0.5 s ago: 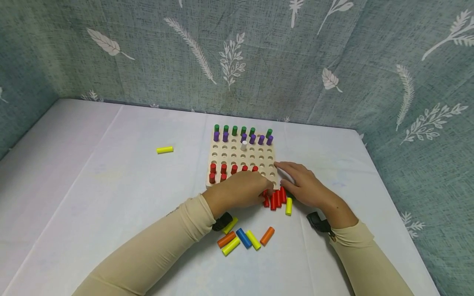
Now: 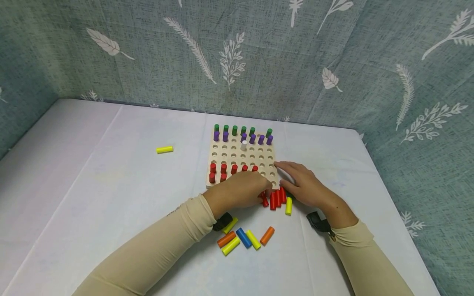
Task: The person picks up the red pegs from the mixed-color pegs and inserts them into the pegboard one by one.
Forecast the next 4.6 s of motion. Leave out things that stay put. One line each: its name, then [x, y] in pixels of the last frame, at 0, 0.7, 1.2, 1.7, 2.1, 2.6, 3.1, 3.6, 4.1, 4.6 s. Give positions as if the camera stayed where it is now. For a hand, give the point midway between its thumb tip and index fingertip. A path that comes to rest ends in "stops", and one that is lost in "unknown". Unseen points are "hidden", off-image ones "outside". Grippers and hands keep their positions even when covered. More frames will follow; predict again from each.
red peg: [264, 200] [266, 202] [270, 197] [271, 188] [269, 176] [266, 171] [265, 170] [266, 172] [266, 174] [265, 178]
left hand: [260, 199] [261, 202] [264, 199] [264, 189] [263, 178] [260, 174] [259, 172] [261, 173] [261, 176] [260, 178]

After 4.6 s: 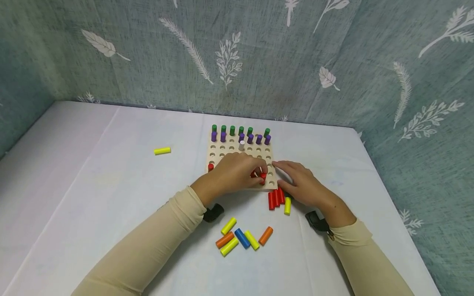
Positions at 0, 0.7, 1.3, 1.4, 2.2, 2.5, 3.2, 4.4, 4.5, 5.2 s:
left hand: [258, 178] [258, 180] [263, 171] [262, 163] [198, 154] [198, 161] [201, 164] stops

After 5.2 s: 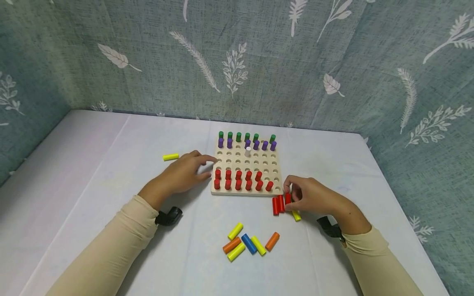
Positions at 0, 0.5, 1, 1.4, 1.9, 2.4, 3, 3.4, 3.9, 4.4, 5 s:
red peg: [288, 199] [287, 199] [288, 200] [284, 199] [282, 190] [278, 186] stops
right hand: [279, 201] [278, 199] [279, 199] [278, 193] [276, 187] [272, 186] [273, 182] stops

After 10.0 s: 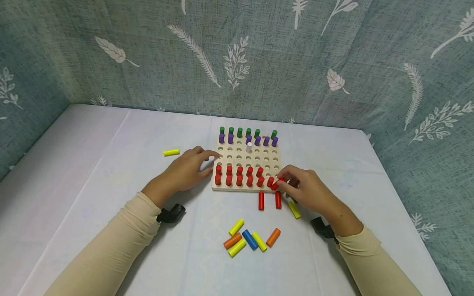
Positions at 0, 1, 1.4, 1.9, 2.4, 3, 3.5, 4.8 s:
red peg: [278, 184] [279, 182] [278, 177] [273, 174] stops
right hand: [271, 183] [272, 182] [273, 177] [266, 175] [264, 174] [264, 174] [266, 173] [260, 190]

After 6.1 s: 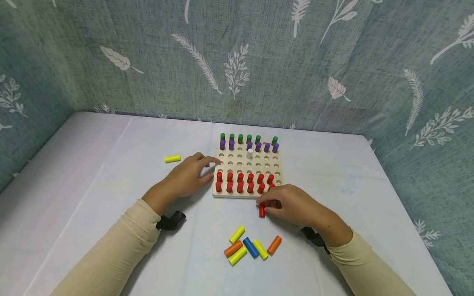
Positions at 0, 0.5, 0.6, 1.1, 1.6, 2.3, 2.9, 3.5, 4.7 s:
red peg: [262, 210] [260, 210] [260, 210] [260, 211] [261, 210] [262, 204] [265, 195] [268, 187] [280, 179]
right hand: [254, 208] [252, 211] [252, 211] [253, 213] [254, 213] [254, 207] [258, 200] [263, 191] [272, 183]

